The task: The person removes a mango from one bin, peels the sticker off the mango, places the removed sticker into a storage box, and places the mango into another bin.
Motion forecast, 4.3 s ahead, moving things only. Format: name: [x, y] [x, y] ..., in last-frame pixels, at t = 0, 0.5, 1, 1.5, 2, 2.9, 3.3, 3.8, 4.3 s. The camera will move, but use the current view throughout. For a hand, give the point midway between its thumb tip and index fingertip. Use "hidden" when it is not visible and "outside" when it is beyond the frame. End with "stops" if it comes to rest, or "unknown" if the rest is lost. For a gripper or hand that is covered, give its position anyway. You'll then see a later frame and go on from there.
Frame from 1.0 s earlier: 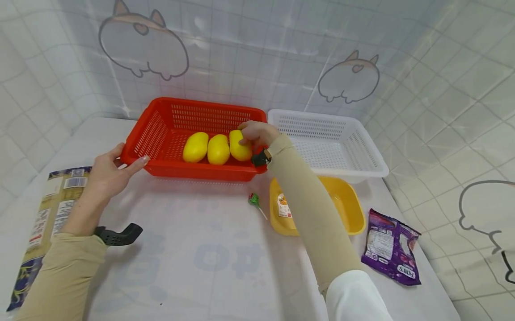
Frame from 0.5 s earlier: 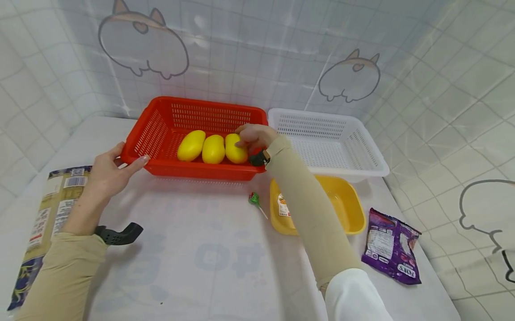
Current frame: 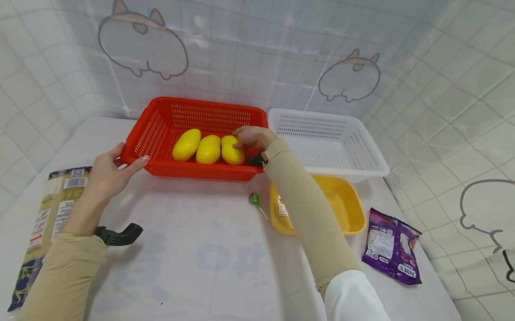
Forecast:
right hand: [224, 140] [225, 139] [225, 132] [222, 128] [225, 126] [236, 135] [248, 140] [260, 151] [277, 162]

